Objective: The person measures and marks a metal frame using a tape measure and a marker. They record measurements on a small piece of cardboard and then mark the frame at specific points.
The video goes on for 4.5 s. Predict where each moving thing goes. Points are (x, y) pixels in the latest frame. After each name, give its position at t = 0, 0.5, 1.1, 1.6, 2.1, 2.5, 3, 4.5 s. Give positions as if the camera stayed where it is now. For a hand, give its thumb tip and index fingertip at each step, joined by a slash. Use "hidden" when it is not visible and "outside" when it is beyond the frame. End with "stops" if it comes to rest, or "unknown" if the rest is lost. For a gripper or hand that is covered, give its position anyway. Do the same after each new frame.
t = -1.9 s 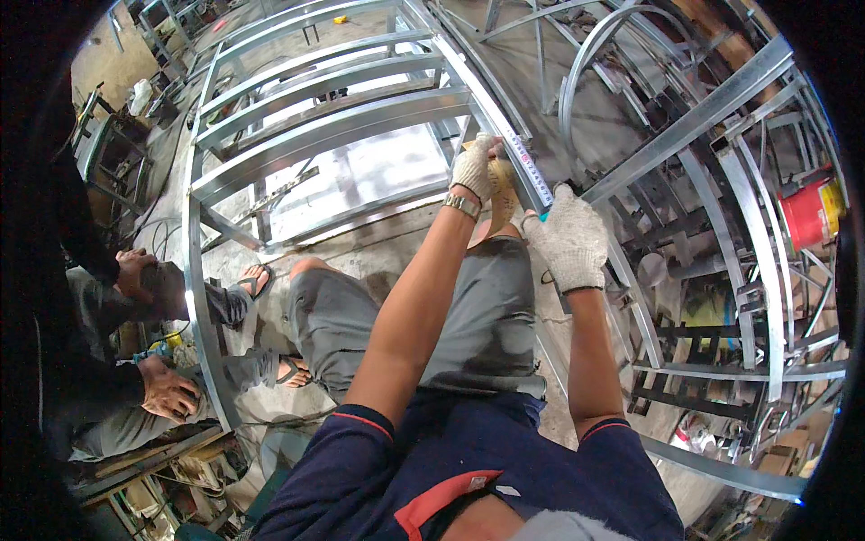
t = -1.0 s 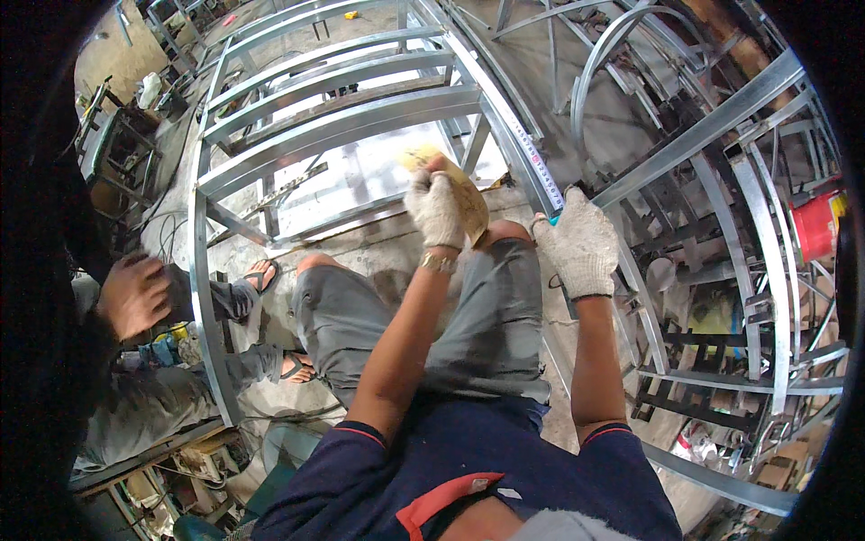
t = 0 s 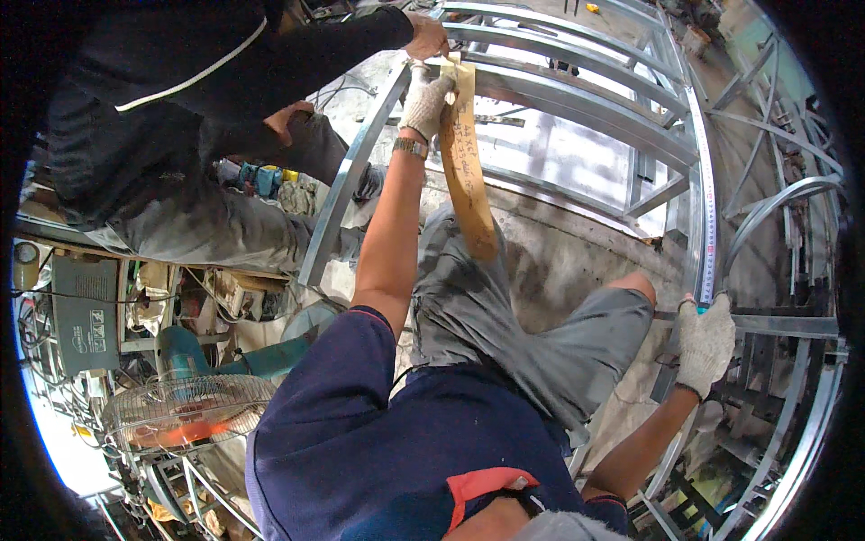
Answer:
cardboard strip with handwritten notes: (464, 162) (475, 176) (467, 189) (548, 236) (566, 249) (570, 250) (561, 241) (546, 291)
teal and black tape measure: (703, 311) (704, 312) (705, 312) (697, 314) (699, 314) (697, 314) (701, 314) (702, 329)
left hand: (453, 76)/(439, 61) (442, 108)/(393, 88) (438, 151)/(387, 126) (533, 229)/(540, 201) (566, 236)/(564, 212) (569, 239)/(567, 219) (555, 243)/(555, 230) (573, 245)/(576, 255)
right hand: (691, 299)/(721, 300) (693, 300)/(718, 302) (693, 299)/(715, 307) (689, 301)/(712, 308) (689, 298)/(714, 308) (686, 298)/(714, 303) (692, 301)/(718, 304) (688, 311)/(704, 329)

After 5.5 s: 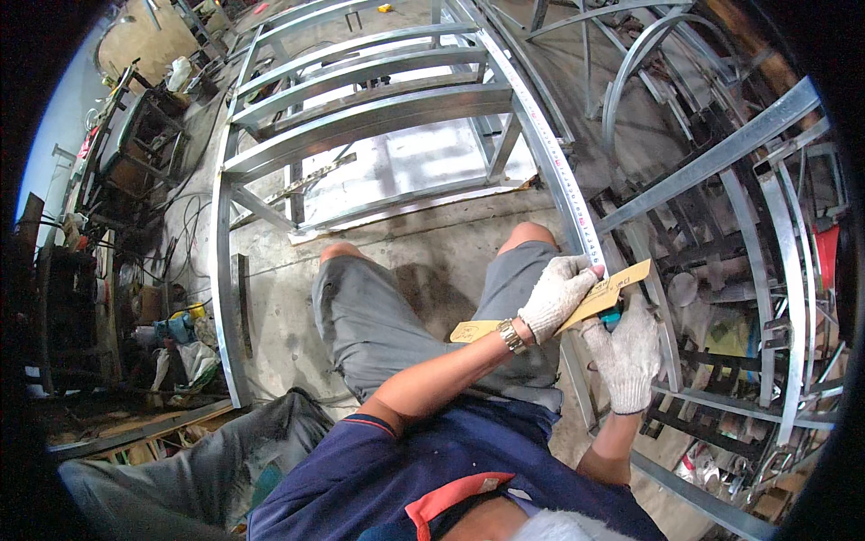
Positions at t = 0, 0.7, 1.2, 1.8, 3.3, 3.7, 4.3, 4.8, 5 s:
cardboard strip with handwritten notes: (568, 310) (572, 301) (571, 306) (575, 309) (577, 313) (580, 312) (573, 316) (562, 289) (544, 276)
teal and black tape measure: (611, 314) (606, 301) (606, 302) (606, 304) (626, 297) (621, 304) (604, 308) (588, 302) (576, 297)
blue and silver marker: hidden hidden hidden hidden hidden hidden (634, 328) (569, 330) (551, 343)
small blue marker cap: hidden hidden hidden hidden hidden hidden (651, 305) (578, 324) (560, 338)
left hand: (599, 269)/(599, 286) (600, 265)/(604, 280) (599, 267)/(601, 285) (599, 267)/(607, 281) (613, 266)/(608, 280) (608, 268)/(605, 281) (597, 271)/(598, 285) (586, 261)/(578, 273) (574, 266)/(570, 260)
right hand: (588, 318)/(626, 295) (584, 306)/(619, 278) stops

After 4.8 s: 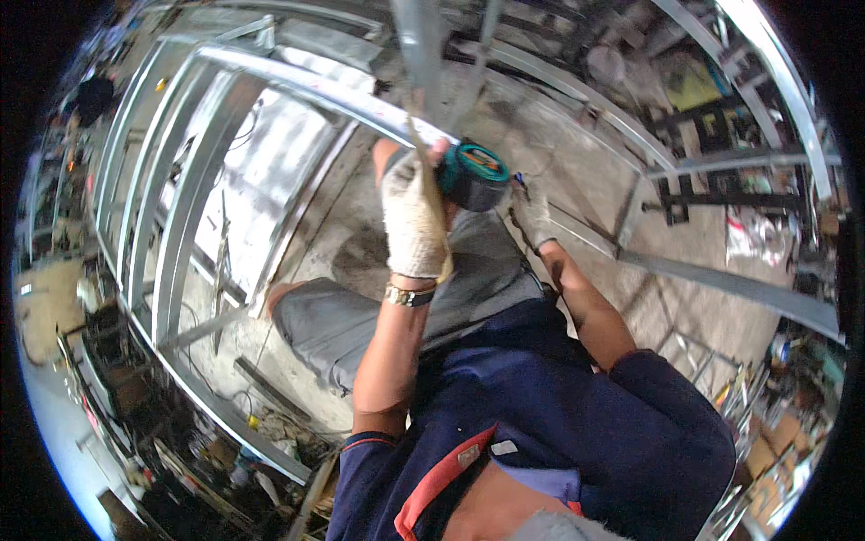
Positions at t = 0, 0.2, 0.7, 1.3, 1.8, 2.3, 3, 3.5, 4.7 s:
cardboard strip with handwritten notes: (432, 189) (409, 190) (392, 196) (424, 207) (396, 202) (402, 199) (477, 190) (439, 242) (501, 160)
teal and black tape measure: (474, 177) (463, 179) (445, 180) (467, 181) (420, 155) (430, 150) (509, 164) hidden (527, 154)
blue and silver marker: (520, 185) (516, 207) (512, 241) (541, 279) hidden hidden (598, 174) (340, 204) (315, 267)
small blue marker cap: (519, 177) (517, 200) (523, 222) (529, 248) (529, 248) (529, 248) hidden hidden hidden
left hand: (431, 141)/(438, 159) (429, 155)/(425, 150) (407, 177)/(419, 154) (422, 162)/(426, 161) (383, 150)/(392, 153) (385, 137)/(386, 120) (459, 138)/(475, 143) (470, 118)/(478, 122) (474, 136)/(478, 137)
right hand: (513, 187)/(510, 185) (513, 207)/(509, 207) (514, 237)/(510, 242) (540, 253)/(532, 263) (543, 257)/(549, 260) (552, 264)/(551, 262) (583, 177)/(576, 154) (317, 205)/(296, 172) (315, 278)/(283, 257)

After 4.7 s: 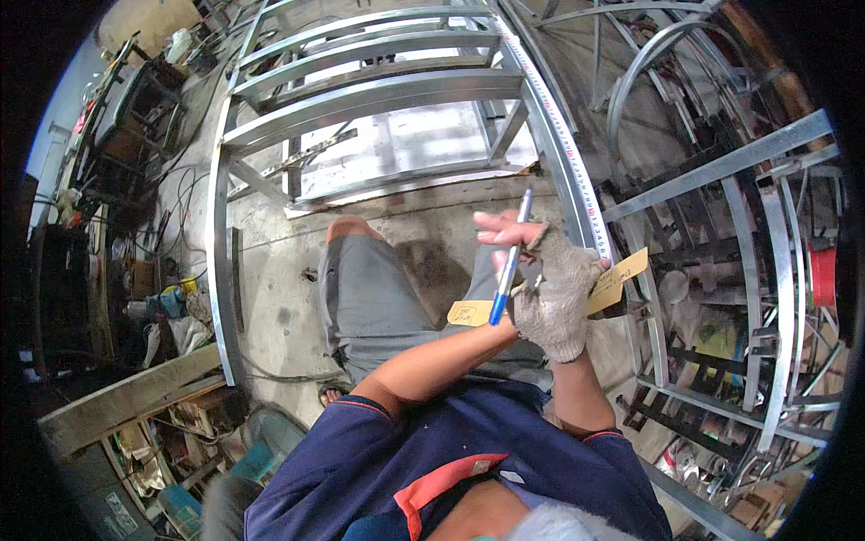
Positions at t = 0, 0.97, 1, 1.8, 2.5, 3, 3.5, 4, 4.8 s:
cardboard strip with handwritten notes: (592, 295) (571, 305) (569, 305) (568, 297) (567, 296) (563, 296) (558, 295) (560, 298) (566, 302)
blue and silver marker: (511, 257) (730, 343) (728, 333) (642, 295) (645, 291) (643, 287) (632, 292) (626, 303) (631, 305)
left hand: (592, 267)/(590, 269) (608, 264)/(605, 278) (608, 265)/(605, 278) (610, 260)/(605, 265) (609, 261)/(605, 264) (609, 259)/(605, 262) (598, 263)/(597, 268) (589, 264)/(593, 266) (600, 263)/(600, 272)
right hand: (498, 261)/(497, 229) (746, 314)/(738, 270) (738, 303)/(732, 265) (636, 274)/(637, 263) (633, 277)/(649, 261) (638, 277)/(652, 263) (627, 272)/(631, 262) (623, 280)/(622, 271) (628, 280)/(628, 268)

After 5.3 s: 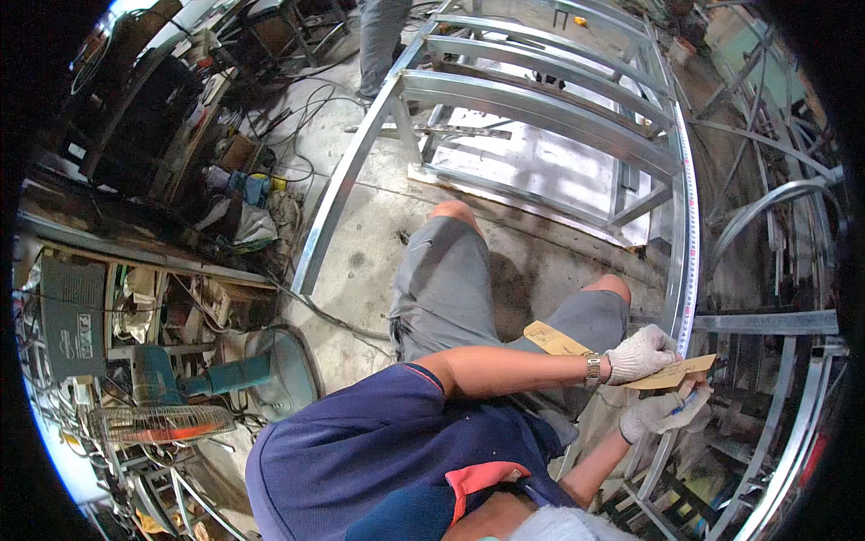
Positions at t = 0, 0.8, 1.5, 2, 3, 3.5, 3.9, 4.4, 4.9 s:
blue and silver marker: (685, 400) (687, 400) (682, 401) (678, 403) (680, 404) (675, 401) (677, 401) (678, 397) (754, 346)
right hand: (688, 385)/(701, 380) (686, 382)/(703, 382) (689, 383)/(697, 379) (686, 379)/(689, 373) (689, 382)/(695, 377) (685, 379)/(684, 374) (681, 377)/(682, 372) (680, 369)/(686, 367) (750, 324)/(754, 300)

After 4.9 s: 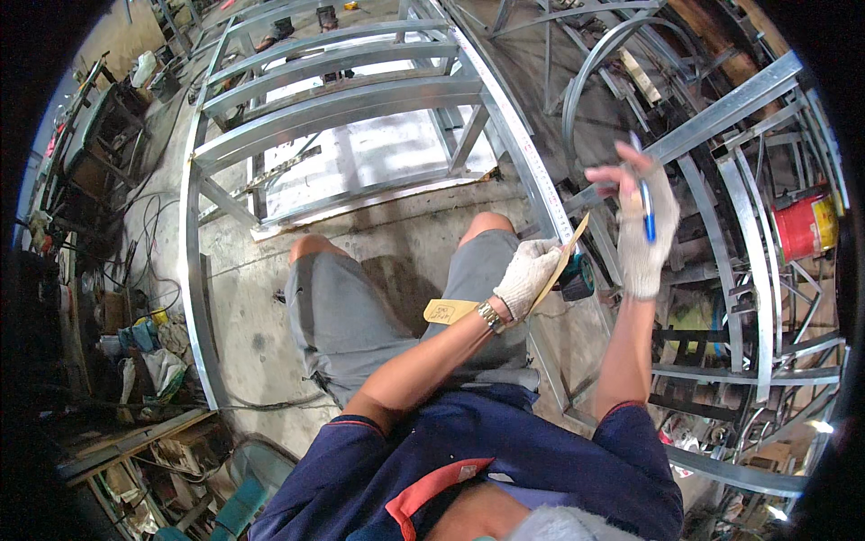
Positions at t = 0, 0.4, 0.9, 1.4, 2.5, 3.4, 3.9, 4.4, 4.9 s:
cardboard strip with handwritten notes: (535, 295) (537, 298) (546, 298) (547, 300) (552, 301) stops
teal and black tape measure: (576, 275) (579, 276) (584, 282) (586, 282) (594, 286) stops
blue and silver marker: (643, 189) (548, 99) (541, 108) (546, 126) (546, 125) (525, 134) stops
right hand: (624, 174)/(616, 149) (531, 90)/(519, 92) (523, 103)/(522, 111) (528, 128)/(537, 123) (527, 112)/(529, 105) (524, 136)/(523, 120) stops

